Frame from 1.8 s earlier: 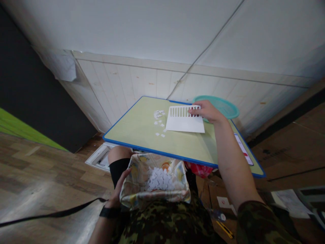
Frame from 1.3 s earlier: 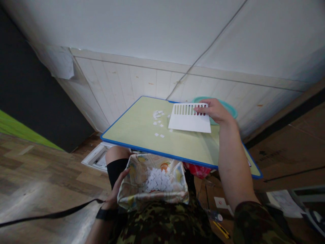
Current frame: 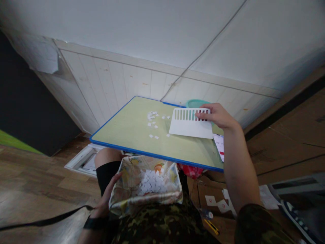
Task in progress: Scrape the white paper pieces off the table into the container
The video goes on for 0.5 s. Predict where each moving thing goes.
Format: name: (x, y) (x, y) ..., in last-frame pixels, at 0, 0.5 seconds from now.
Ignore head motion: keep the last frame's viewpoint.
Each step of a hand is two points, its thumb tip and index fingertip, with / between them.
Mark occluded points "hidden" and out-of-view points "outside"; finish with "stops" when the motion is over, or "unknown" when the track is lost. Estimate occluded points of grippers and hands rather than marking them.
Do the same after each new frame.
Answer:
white slotted plastic scraper: (191, 123) (198, 125)

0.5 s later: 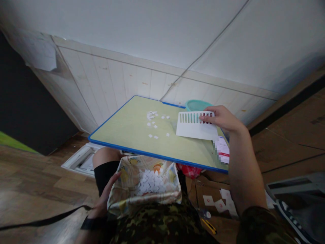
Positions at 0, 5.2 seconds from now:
white slotted plastic scraper: (197, 125) (172, 124)
right hand: (199, 118)/(202, 120) (180, 123)/(180, 122)

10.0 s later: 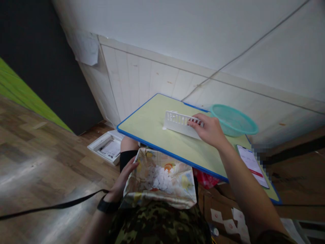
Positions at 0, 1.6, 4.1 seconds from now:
white slotted plastic scraper: (183, 125) (185, 127) (178, 140)
right hand: (190, 122)/(190, 121) (193, 127)/(193, 124) (190, 149)/(187, 145)

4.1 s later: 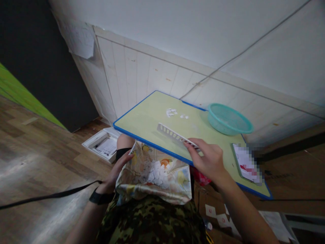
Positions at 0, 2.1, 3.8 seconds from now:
white slotted plastic scraper: (176, 137) (203, 125) (199, 117)
right hand: (189, 146)/(186, 142) (210, 128)/(207, 128) (208, 117)/(205, 117)

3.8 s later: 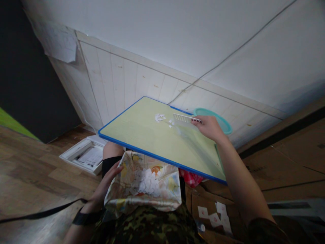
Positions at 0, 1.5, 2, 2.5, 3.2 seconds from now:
white slotted plastic scraper: (185, 122) (184, 126) (183, 128) (182, 120) (177, 123)
right hand: (193, 122)/(191, 122) (191, 124)/(188, 124) (191, 125)/(189, 125) (187, 118)/(186, 119) (183, 121)/(182, 122)

